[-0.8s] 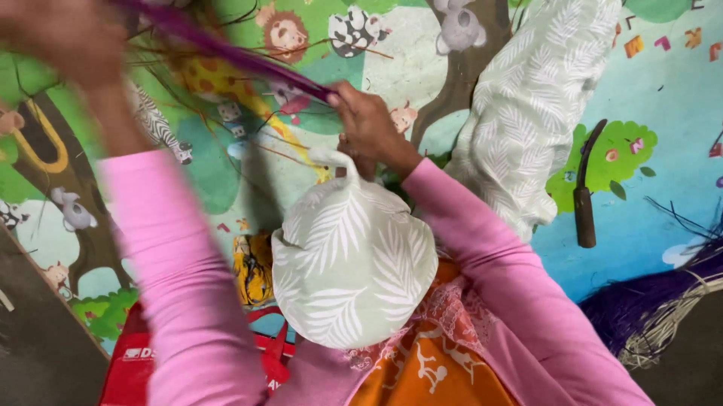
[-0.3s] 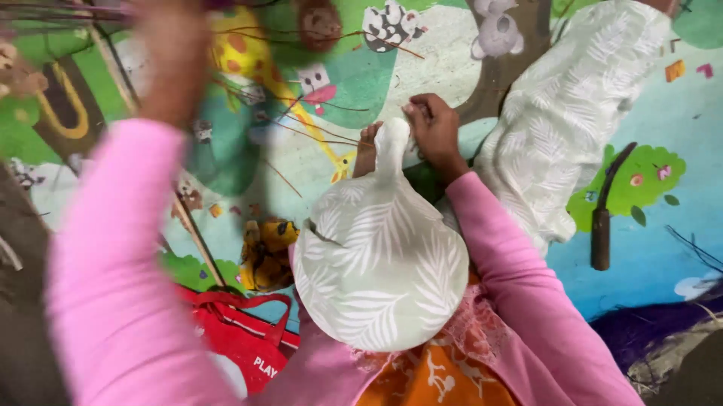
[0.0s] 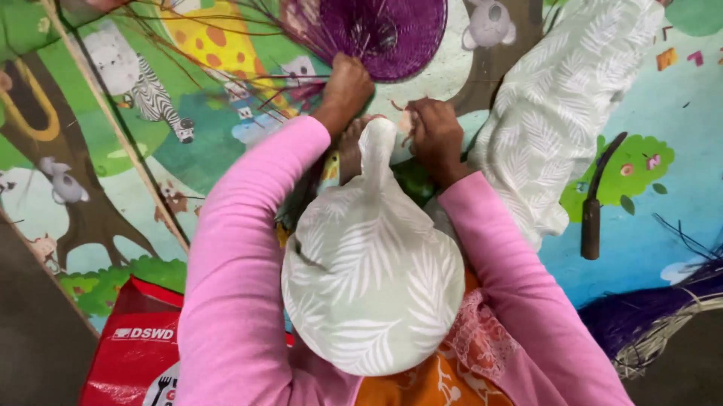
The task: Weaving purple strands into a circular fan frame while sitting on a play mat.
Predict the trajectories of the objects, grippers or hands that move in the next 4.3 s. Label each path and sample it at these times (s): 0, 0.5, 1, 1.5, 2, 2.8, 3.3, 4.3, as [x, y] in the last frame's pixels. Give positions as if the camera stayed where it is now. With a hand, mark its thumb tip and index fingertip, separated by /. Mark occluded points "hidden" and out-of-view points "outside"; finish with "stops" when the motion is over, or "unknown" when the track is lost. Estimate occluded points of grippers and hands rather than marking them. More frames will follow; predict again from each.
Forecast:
purple woven circular fan with loose strands: [381, 27] [383, 35] [383, 42] [381, 46] [381, 47] [381, 56] [379, 55] [377, 47]
left hand: [361, 79]/[356, 80] [382, 89]/[377, 92] [383, 97]/[380, 92] [370, 112]/[372, 120] [351, 127]/[346, 121] [342, 132]/[342, 132] [354, 106]/[342, 79] [376, 36]/[371, 34]
right hand: [417, 113]/[410, 107] [395, 114]/[391, 85] [385, 119]/[394, 86] [375, 116]/[371, 110] [387, 126]/[389, 126] [383, 145]/[385, 122] [560, 50]/[559, 47] [381, 33]/[386, 36]

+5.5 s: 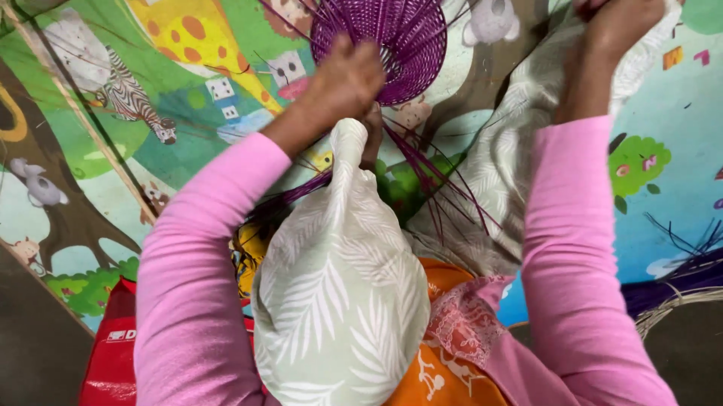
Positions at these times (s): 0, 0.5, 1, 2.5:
left hand: [358, 57]/[369, 70] [333, 115]/[327, 98] [333, 121]/[318, 139] [287, 65]/[323, 79]
right hand: outside [381, 98]/[370, 106] [348, 107]/[336, 116] [436, 155]/[433, 140]

